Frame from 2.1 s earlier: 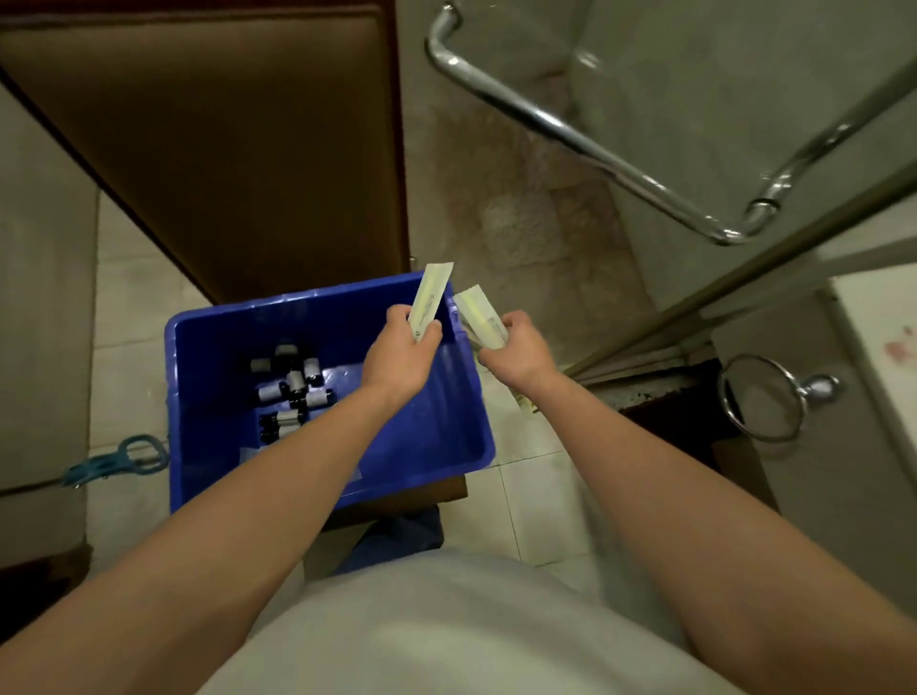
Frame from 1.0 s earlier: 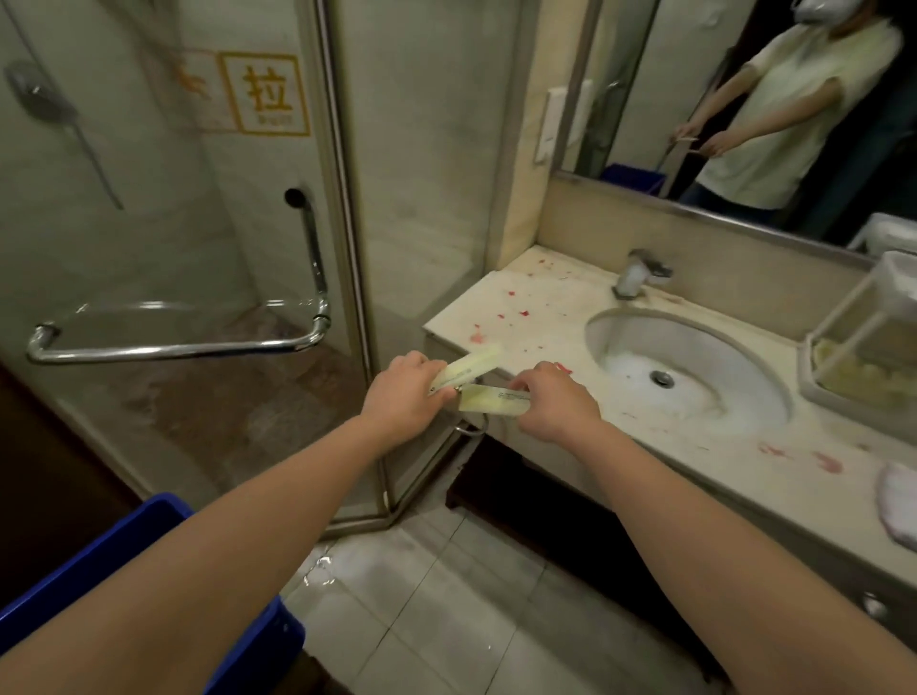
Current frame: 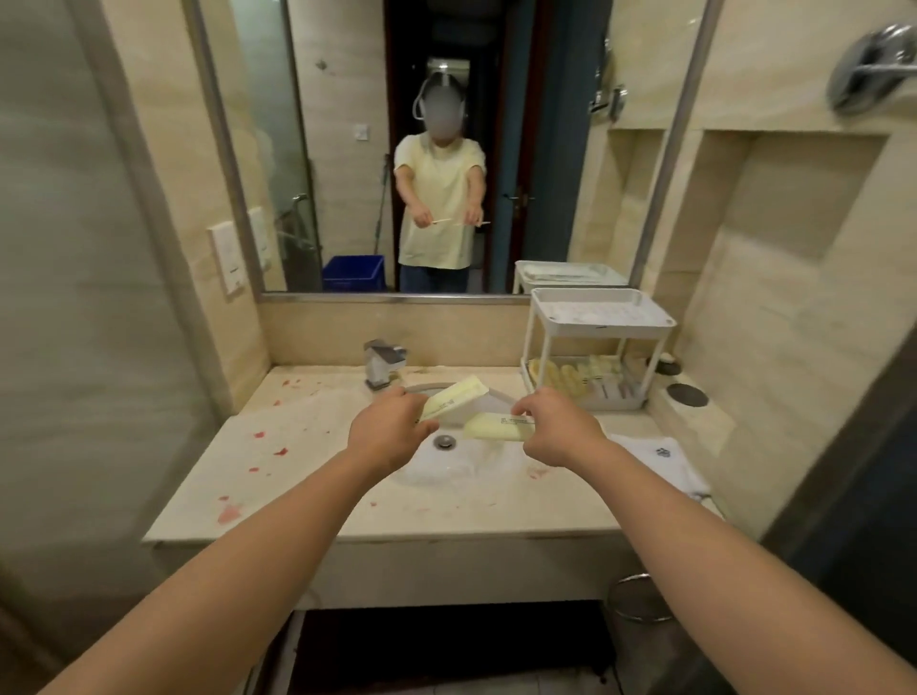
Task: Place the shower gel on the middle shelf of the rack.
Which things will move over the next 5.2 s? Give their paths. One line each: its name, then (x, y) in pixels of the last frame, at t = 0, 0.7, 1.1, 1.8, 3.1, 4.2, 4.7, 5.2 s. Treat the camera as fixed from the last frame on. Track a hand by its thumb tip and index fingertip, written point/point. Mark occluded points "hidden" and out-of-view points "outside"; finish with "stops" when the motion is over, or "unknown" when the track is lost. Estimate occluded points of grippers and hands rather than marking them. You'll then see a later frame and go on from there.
pale yellow amenity packet: (451, 398) (513, 308) (556, 270) (580, 256) (596, 293) (585, 293) (585, 293) hidden
pale yellow amenity packet: (506, 427) (552, 341) (582, 293) (592, 282) (603, 296) (585, 297) (585, 297) hidden
left hand: (437, 415)/(431, 401) (504, 331)/(501, 323) (544, 295)/(543, 286) (562, 282)/(552, 282) (576, 310)/(574, 317) (546, 296)/(545, 290) (451, 334)/(440, 323) (306, 467)/(284, 449)
right hand: (539, 437)/(511, 414) (575, 364)/(565, 341) (606, 315)/(590, 296) (599, 302)/(587, 297) (604, 306)/(593, 310) (572, 298)/(561, 293) (477, 329)/(467, 318) (347, 437)/(324, 418)

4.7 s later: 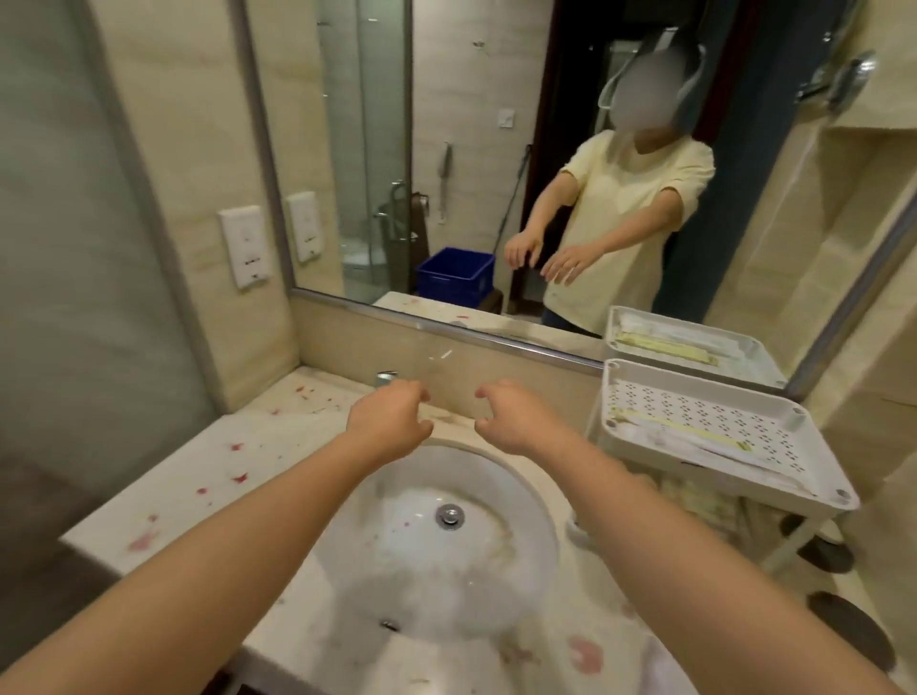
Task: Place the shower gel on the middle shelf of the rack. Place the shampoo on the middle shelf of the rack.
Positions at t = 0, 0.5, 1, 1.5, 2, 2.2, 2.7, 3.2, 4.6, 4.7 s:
left hand: (432, 417)/(428, 393) (109, 578)/(111, 534) outside unknown
right hand: (475, 418)/(475, 394) (189, 548)/(192, 501) outside outside unknown

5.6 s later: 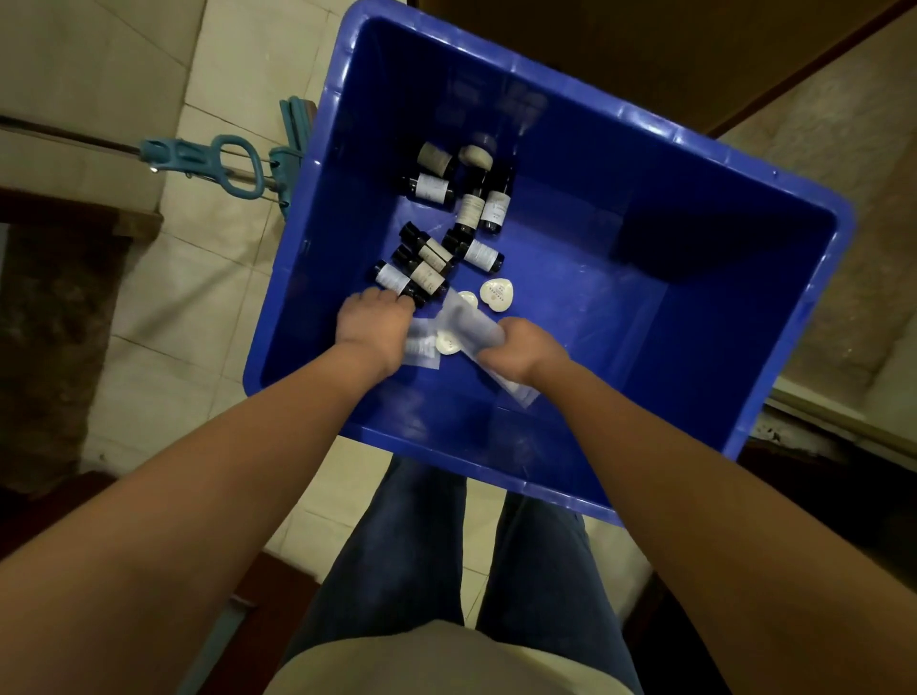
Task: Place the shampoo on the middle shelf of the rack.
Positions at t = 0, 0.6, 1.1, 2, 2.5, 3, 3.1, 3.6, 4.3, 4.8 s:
translucent razor packet: (483, 344) (496, 339) (576, 330) outside hidden hidden hidden hidden hidden outside
translucent razor packet: (414, 342) (424, 368) (510, 333) outside hidden hidden hidden outside outside outside
left hand: (385, 338)/(402, 306) (406, 350)/(410, 347) (481, 342)/(488, 343) outside unknown
right hand: (483, 355)/(491, 352) (496, 355)/(499, 348) (576, 355)/(574, 336) outside unknown

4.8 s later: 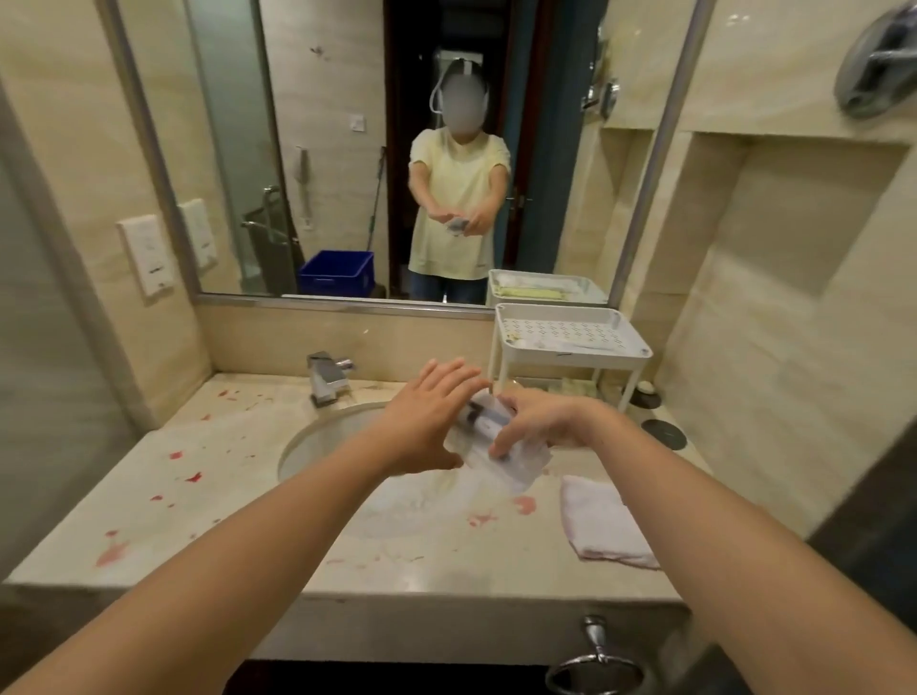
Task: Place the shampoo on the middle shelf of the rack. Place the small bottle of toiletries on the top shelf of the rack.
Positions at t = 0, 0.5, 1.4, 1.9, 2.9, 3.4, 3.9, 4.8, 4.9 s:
translucent razor packet: (503, 440) (543, 394) (608, 319) (615, 327) (615, 332) (619, 333) (619, 333) hidden hidden
translucent razor packet: (489, 449) (538, 405) (602, 325) (609, 333) (611, 337) (617, 336) (617, 336) hidden hidden
left hand: (467, 458)/(489, 379) (510, 399)/(529, 368) (588, 325)/(585, 273) (595, 324)/(603, 314) (605, 340)/(599, 327) (551, 323)/(544, 302) (422, 359)/(405, 329) (31, 689)/outside outside
right hand: (490, 453)/(484, 425) (542, 406)/(537, 383) (603, 335)/(615, 320) (611, 334)/(618, 328) (622, 331)/(624, 323) (570, 321)/(567, 299) (442, 359)/(435, 330) (57, 661)/(35, 608) outside

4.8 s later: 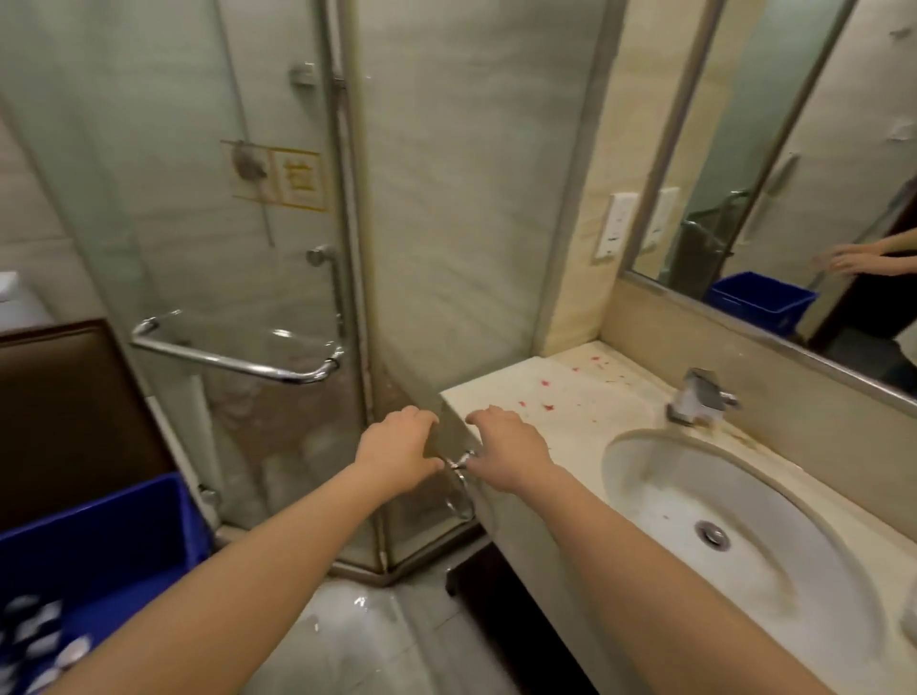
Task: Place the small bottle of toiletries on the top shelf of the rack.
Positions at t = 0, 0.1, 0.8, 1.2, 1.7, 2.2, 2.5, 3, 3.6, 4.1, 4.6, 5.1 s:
small dark bottle with white label: hidden hidden hidden hidden hidden outside outside outside outside (28, 672) (42, 602) (60, 509)
small dark bottle with white label: hidden hidden hidden hidden (60, 641) (60, 641) (60, 641) (60, 641) (51, 649) (70, 625) (89, 568) (121, 471)
left hand: (447, 458)/(436, 414) (406, 463)/(396, 419) (140, 505)/(107, 472) (49, 533)/(1, 516) (8, 588)/outside outside outside outside outside (35, 668)/(26, 693) (44, 599)/(55, 598) (48, 496)/(68, 495)
right hand: (463, 456)/(468, 418) (424, 459)/(426, 418) (160, 489)/(149, 457) (81, 502)/(49, 478) (47, 546)/(20, 533) (24, 586)/(9, 575) (22, 608)/(16, 599) (40, 631)/(20, 629) (65, 633)/(26, 641) (62, 624)/(47, 617) (80, 561)/(70, 555) (80, 465)/(84, 470)

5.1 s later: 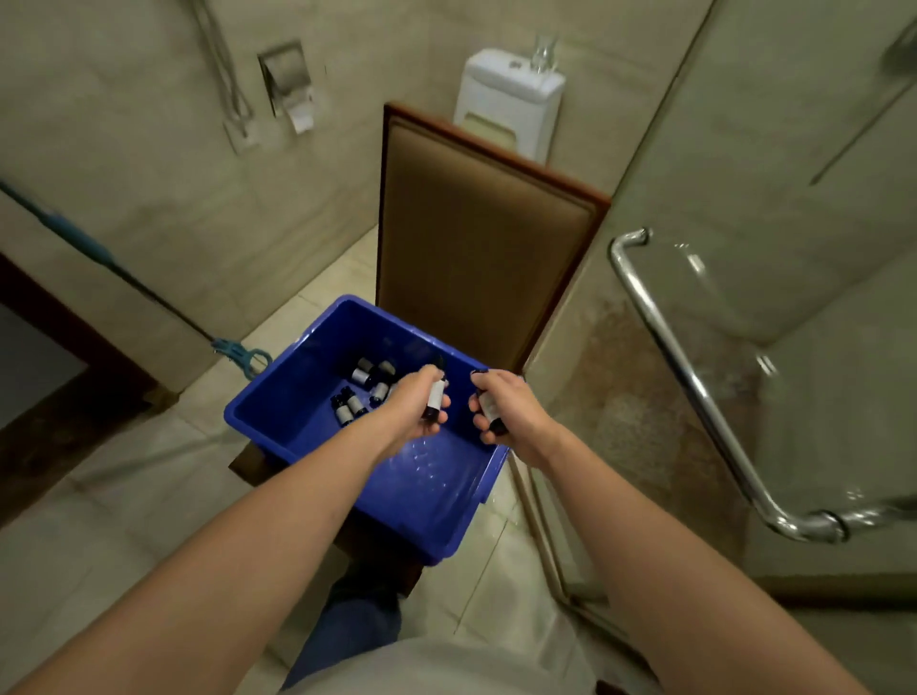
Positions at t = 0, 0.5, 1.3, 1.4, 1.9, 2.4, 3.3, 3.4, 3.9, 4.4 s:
small dark bottle with white label: (434, 397) (477, 330) (629, 388) (677, 447) outside hidden hidden hidden hidden hidden
small dark bottle with white label: (491, 410) (542, 359) (685, 470) (740, 550) hidden hidden hidden hidden hidden hidden
left hand: (436, 376)/(446, 389) (492, 296)/(497, 309) (684, 376)/(698, 387) (749, 446)/(764, 453) unknown
right hand: (473, 379)/(472, 386) (533, 313)/(516, 326) (696, 434)/(717, 420) (758, 512)/(783, 506) unknown

